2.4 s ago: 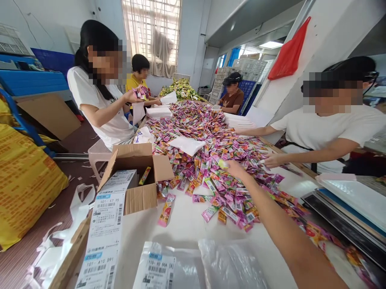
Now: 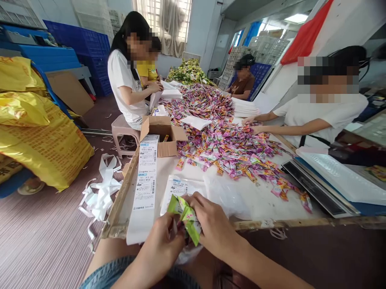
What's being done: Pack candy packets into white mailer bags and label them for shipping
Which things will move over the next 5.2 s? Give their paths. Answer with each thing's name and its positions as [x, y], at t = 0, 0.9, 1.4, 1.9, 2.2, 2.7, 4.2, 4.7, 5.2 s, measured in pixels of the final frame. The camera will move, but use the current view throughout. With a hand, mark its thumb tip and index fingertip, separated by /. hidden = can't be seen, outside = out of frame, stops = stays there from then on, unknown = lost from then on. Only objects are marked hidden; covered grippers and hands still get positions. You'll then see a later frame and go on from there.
white bubble mailer bag: [186, 241] [174, 228] [175, 213] [188, 208] [189, 191] [190, 215] [179, 211] [171, 214] [167, 212]
green candy packets: [186, 215] [169, 197] [172, 203] [179, 202] [181, 169] [194, 225] [186, 224] [170, 228] [164, 233]
left hand: [181, 231]/[185, 229] [171, 207]/[175, 174] [151, 184]/[171, 171] [168, 200]/[181, 177] [134, 184]/[124, 143] [165, 219]/[169, 241] [168, 230]/[170, 243] [151, 226]/[152, 238] [139, 244]/[151, 230]
right hand: [189, 221]/[180, 204] [170, 212]/[169, 229] [188, 189]/[198, 195] [191, 176]/[210, 194] [209, 136]/[213, 151] [179, 242]/[174, 247] [169, 249]/[172, 254] [239, 272]/[234, 248] [187, 240]/[176, 244]

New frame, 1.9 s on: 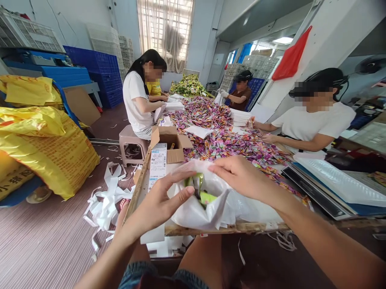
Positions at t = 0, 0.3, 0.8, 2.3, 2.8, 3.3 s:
white bubble mailer bag: [202, 201] [202, 187] [201, 212] [191, 209] [184, 211] [180, 210]
green candy packets: [199, 190] [200, 165] [206, 217] [200, 217] [186, 221] [180, 226]
left hand: [192, 187]/[199, 172] [173, 172]/[167, 144] [182, 213]/[187, 232] [185, 221]/[187, 233] [169, 219]/[170, 230] [157, 237]/[169, 223]
right hand: [206, 172]/[222, 185] [220, 141]/[223, 152] [196, 230]/[190, 237] [186, 239]/[189, 243] [249, 265]/[242, 244] [201, 233]/[191, 235]

